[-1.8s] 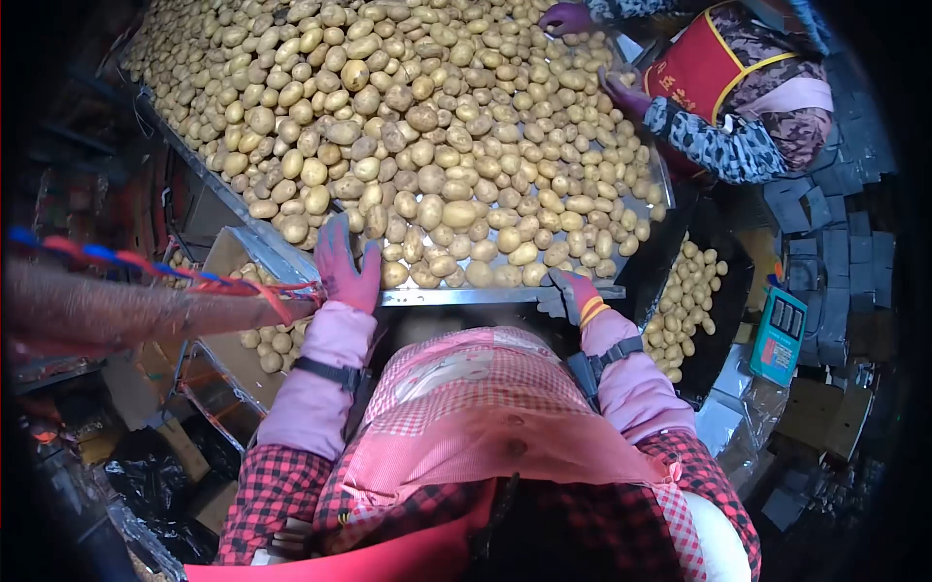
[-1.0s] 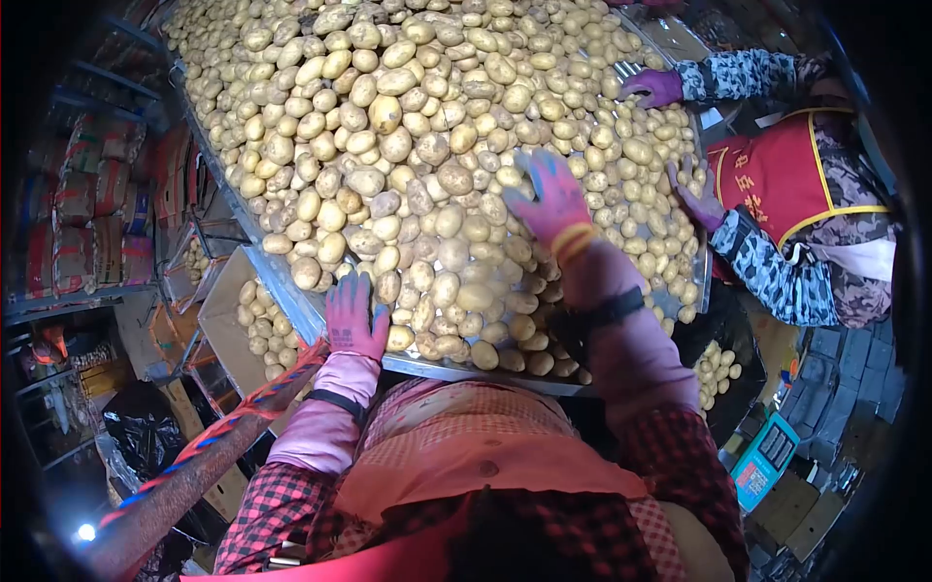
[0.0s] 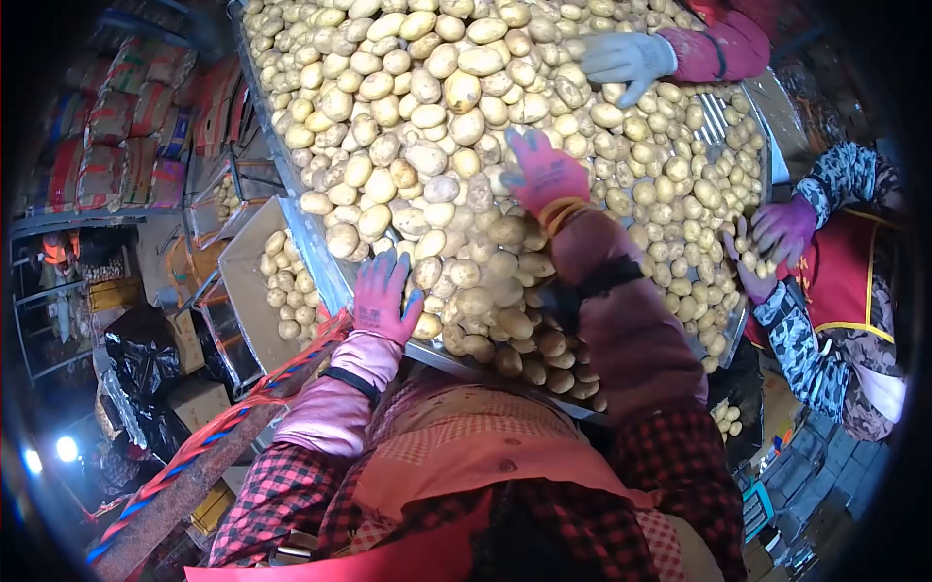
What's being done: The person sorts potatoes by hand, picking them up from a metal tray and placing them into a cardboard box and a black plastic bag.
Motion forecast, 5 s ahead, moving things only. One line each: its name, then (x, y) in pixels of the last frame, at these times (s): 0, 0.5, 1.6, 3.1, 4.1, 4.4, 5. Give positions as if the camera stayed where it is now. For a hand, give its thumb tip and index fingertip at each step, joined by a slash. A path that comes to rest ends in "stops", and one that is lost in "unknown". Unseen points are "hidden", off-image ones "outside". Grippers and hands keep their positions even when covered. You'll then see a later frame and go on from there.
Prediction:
left hand: (420, 299)/(404, 256) (418, 298)/(402, 258) (385, 309)/(436, 304) (242, 310)/(229, 293) (425, 303)/(408, 263) stops
right hand: (506, 173)/(520, 128) (460, 204)/(483, 169) (483, 164)/(498, 129) (495, 412)/(500, 389) (606, 336)/(620, 310) (580, 253)/(607, 244) (570, 230)/(599, 209)

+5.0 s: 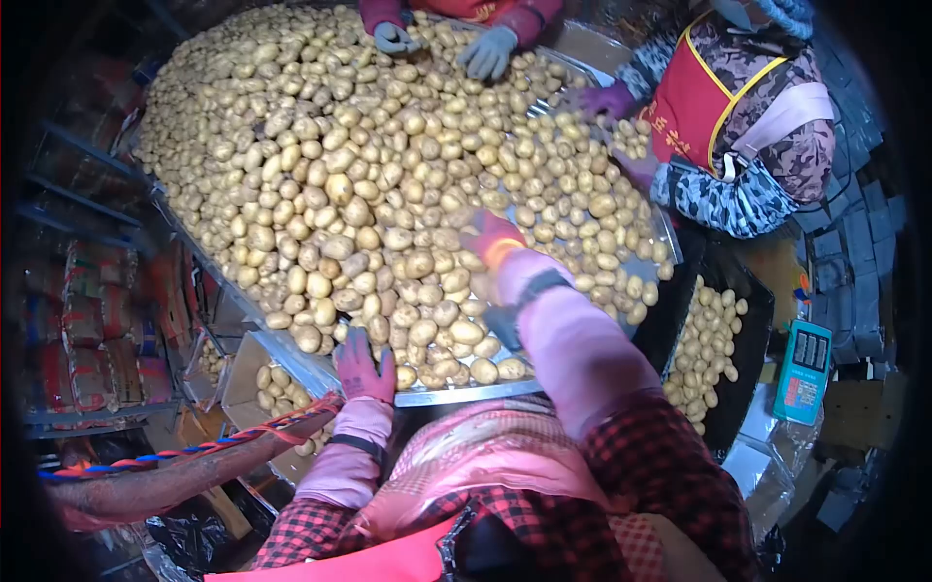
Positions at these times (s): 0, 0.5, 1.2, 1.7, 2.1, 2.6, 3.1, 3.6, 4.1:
pair of small yellow potatoes: hidden (533, 255) (616, 316) hidden hidden hidden hidden hidden hidden
right hand: (460, 239)/(476, 213) (576, 232)/(543, 219) (612, 300)/(607, 294) (690, 279)/(696, 266) (594, 220)/(606, 190) (508, 147)/(525, 121) (451, 154)/(453, 141) (390, 286)/(369, 256) (500, 165)/(501, 142)

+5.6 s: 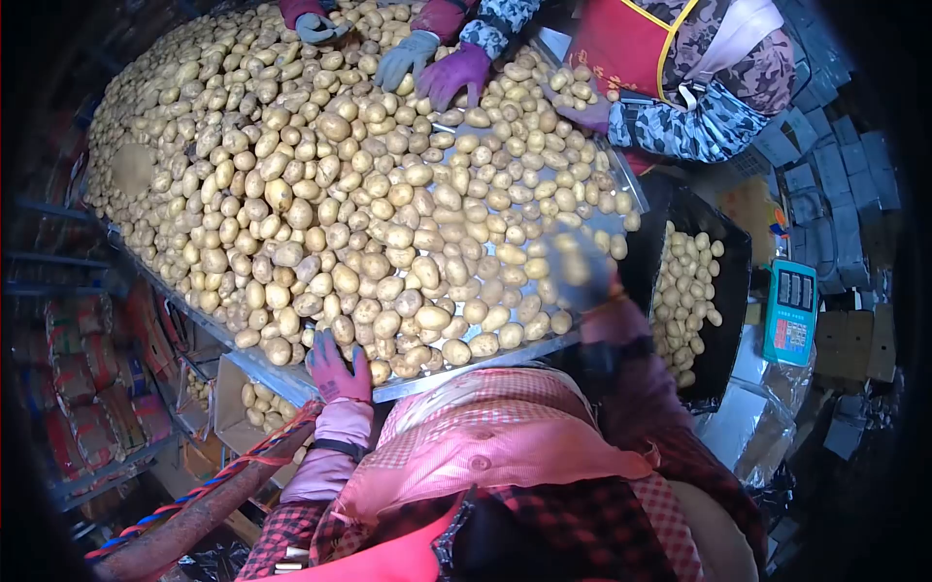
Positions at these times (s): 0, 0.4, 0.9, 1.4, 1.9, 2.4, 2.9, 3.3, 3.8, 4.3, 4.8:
small yellow potato: (574, 266) (708, 271) hidden hidden hidden hidden hidden hidden hidden hidden hidden
small round yellow potato: hidden hidden hidden hidden (500, 163) (521, 211) hidden hidden hidden hidden hidden
pair of yellow potatoes: hidden hidden hidden hidden hidden hidden hidden hidden hidden (476, 141) (550, 216)
right hand: (562, 240)/(553, 241) (699, 260)/(725, 251) (527, 184)/(552, 155) (539, 107)/(560, 106) (496, 167)/(500, 153) (499, 219)/(505, 200) (646, 248)/(633, 240) (500, 186)/(506, 163) (465, 149)/(457, 129) (474, 161)/(479, 129) (588, 200)/(549, 185)

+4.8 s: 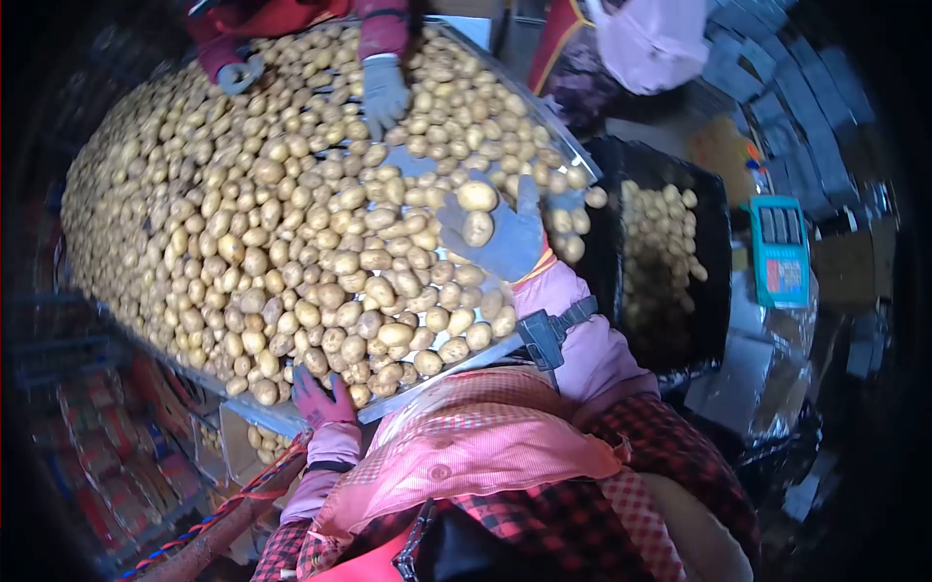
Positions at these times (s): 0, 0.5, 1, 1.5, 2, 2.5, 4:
pair of yellow potatoes: (476, 211) (573, 269) hidden hidden hidden hidden hidden
small pale potato: (596, 196) (596, 196) (596, 196) (578, 179) (582, 197) hidden hidden
right hand: (514, 185)/(468, 180) (561, 269)/(559, 249) (589, 189)/(589, 201) (566, 188)/(578, 193) (565, 193)/(584, 192) (465, 250)/(475, 218) (521, 214)/(518, 196)

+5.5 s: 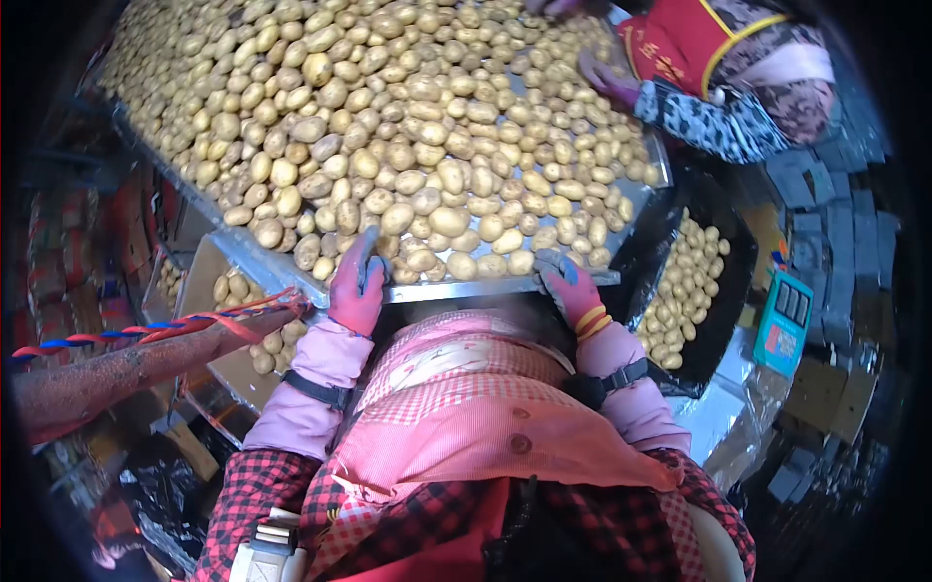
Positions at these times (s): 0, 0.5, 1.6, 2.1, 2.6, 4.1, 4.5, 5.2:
left hand: (383, 270)/(372, 241) (448, 271)/(460, 240) (359, 437)/(341, 421) (358, 435)/(338, 419) (365, 447)/(349, 435) (343, 411)/(335, 390) (370, 370)/(368, 343) (349, 293)/(331, 261)
right hand: (543, 271)/(538, 260) (570, 315)/(570, 298) (383, 248)/(351, 234) (357, 293)/(313, 280) (360, 158)/(331, 144) (448, 185)/(433, 152) (556, 257)/(557, 228) (407, 202)/(383, 181)

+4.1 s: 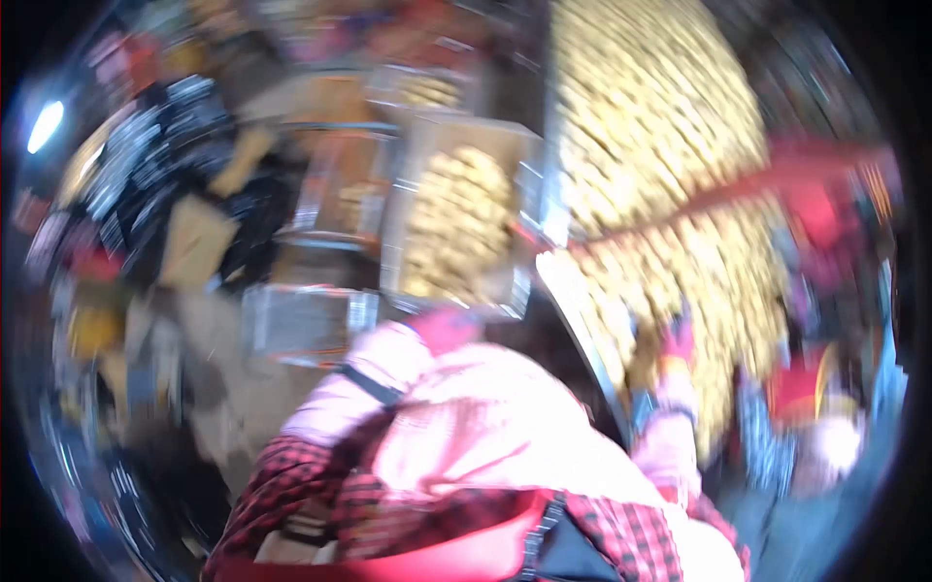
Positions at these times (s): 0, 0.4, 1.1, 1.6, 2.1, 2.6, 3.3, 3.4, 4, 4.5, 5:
oval yellow potato: hidden hidden hidden hidden hidden hidden hidden hidden (671, 343) (710, 519) hidden
left hand: (480, 335)/(487, 317) (530, 343)/(546, 331) (595, 303)/(612, 279) (595, 283)/(608, 253) (593, 283)/(603, 254) (594, 283)/(604, 255) (596, 283)/(606, 258) stops
right hand: (664, 330)/(680, 310) (654, 424)/(669, 412) (657, 312)/(668, 291) (671, 275)/(666, 264) (729, 247)/(742, 234) (643, 294)/(655, 274) (659, 256)/(676, 251) (648, 265)/(664, 252) (675, 340)/(684, 324) (712, 504)/(712, 502) (671, 368)/(690, 363)

